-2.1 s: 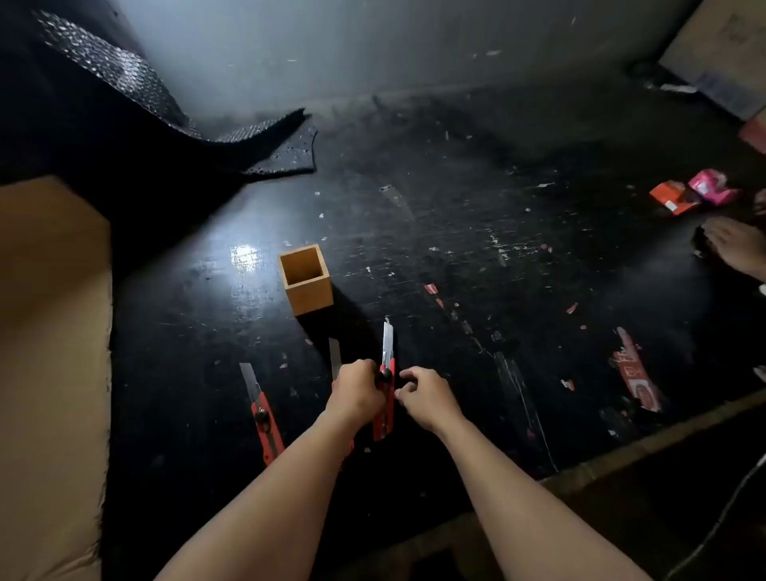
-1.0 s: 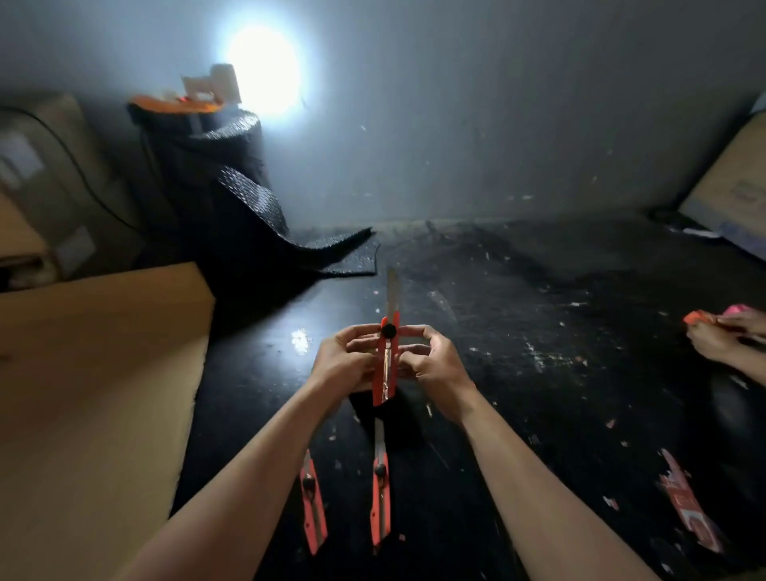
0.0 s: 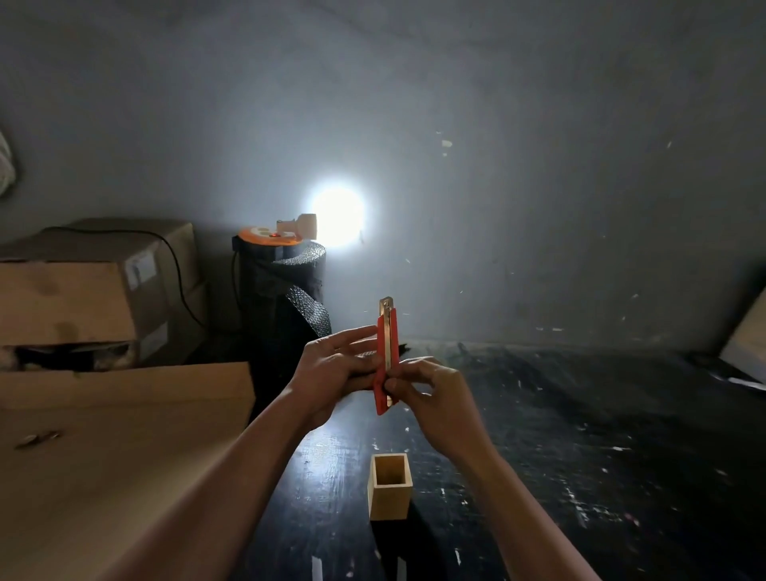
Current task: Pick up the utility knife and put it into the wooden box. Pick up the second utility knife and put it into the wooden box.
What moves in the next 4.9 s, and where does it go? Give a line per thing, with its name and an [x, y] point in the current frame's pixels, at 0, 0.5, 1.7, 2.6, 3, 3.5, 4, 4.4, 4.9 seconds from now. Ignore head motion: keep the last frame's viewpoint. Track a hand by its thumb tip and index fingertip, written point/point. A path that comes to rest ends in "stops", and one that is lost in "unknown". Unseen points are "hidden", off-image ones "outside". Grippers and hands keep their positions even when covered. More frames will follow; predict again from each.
red utility knife: [387, 357] [404, 346] [396, 369] [396, 437] [385, 461] [390, 465] [403, 467] stops
red utility knife: [401, 570] [401, 570] [401, 570] [401, 570] [401, 570] [401, 570] [401, 570] outside outside
left hand: [377, 362]/[383, 336] [396, 349]/[397, 320] [379, 375]/[388, 350] [400, 485]/[365, 444] [397, 489]/[383, 462] [398, 484]/[368, 450] [383, 533]/[376, 506] outside outside
right hand: [389, 379]/[384, 373] [400, 374]/[404, 357] [405, 352]/[407, 337] [401, 425]/[402, 419] [393, 454]/[388, 447] [403, 454]/[396, 446] [420, 508]/[420, 496] outside outside

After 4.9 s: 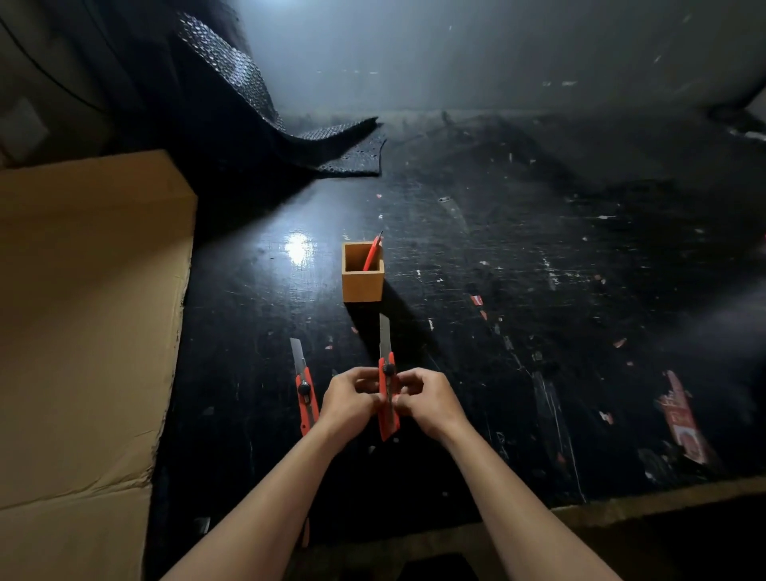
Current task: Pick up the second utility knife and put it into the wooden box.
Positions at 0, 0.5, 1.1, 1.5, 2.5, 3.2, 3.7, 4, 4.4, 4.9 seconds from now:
red utility knife: [388, 386] [389, 261] [403, 117] [400, 121] [385, 77] [380, 67] [373, 81] [369, 122] [372, 173] [365, 203]
left hand: [385, 398]/[388, 375] [380, 290]/[383, 254] [377, 155]/[391, 105] [373, 152]/[386, 95] [364, 107]/[378, 48] [361, 91]/[370, 26] [358, 104]/[363, 35] [351, 147]/[364, 88] [358, 188]/[364, 146] [343, 256]/[334, 229]
right hand: [392, 401]/[391, 384] [403, 283]/[395, 261] [401, 94]/[389, 68] [404, 115]/[389, 88] [381, 143]/[382, 110] [388, 120]/[374, 95] [386, 131]/[368, 105] [387, 94]/[382, 78] [380, 117]/[381, 108] [368, 174]/[370, 171]

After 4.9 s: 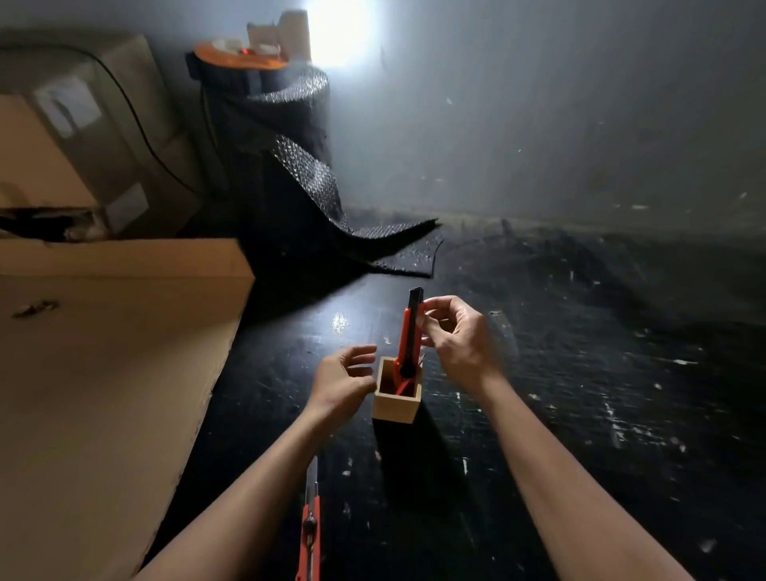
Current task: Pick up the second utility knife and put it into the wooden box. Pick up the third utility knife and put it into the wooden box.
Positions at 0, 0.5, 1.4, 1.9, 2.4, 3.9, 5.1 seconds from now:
red utility knife: [410, 334] [391, 359] [393, 354] [390, 362] stops
red utility knife: [310, 532] [310, 532] [310, 532] [310, 532] [310, 532] [411, 389] [473, 315]
left hand: [379, 386]/[374, 351] [405, 399]/[379, 353] [399, 400]/[376, 355] [401, 396]/[375, 362] [310, 489]/[313, 465] [398, 380]/[408, 343] [438, 312]/[457, 267]
right hand: [418, 313]/[421, 310] [397, 341]/[399, 340] [404, 337]/[402, 336] [411, 344]/[407, 330] [338, 476]/[339, 468] [414, 343]/[420, 299] [453, 352]/[445, 333]

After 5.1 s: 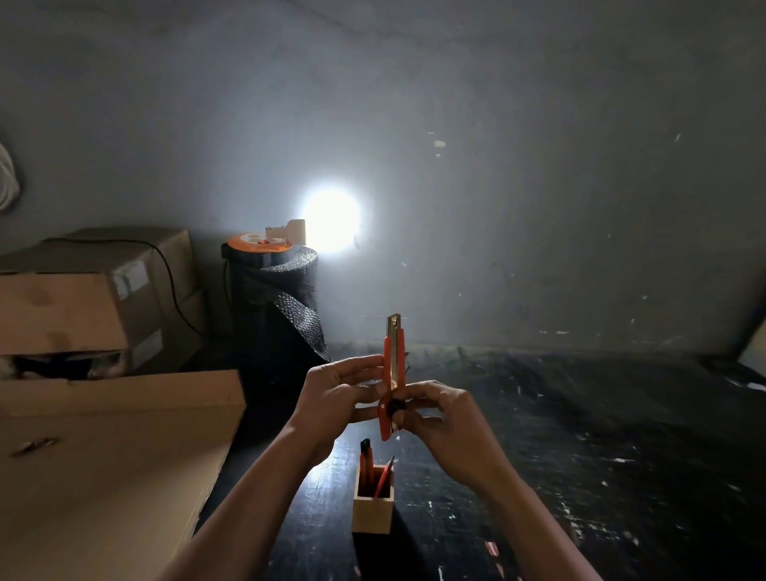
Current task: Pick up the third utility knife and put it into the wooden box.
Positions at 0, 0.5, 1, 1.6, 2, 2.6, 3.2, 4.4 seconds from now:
red utility knife: [393, 376] [392, 371] [394, 366] [389, 367] [392, 392] [389, 431] [376, 468] [374, 468]
left hand: [385, 388]/[392, 362] [384, 383]/[391, 357] [384, 377]/[393, 351] [380, 378]/[386, 352] [382, 411]/[389, 384] [356, 482]/[346, 462] [360, 496]/[354, 468] [360, 498]/[361, 468]
right hand: [395, 412]/[389, 399] [391, 406]/[386, 391] [392, 398]/[395, 385] [390, 399]/[386, 384] [397, 379]/[404, 355] [394, 419]/[396, 416] [385, 465]/[382, 461] [378, 459]/[378, 462]

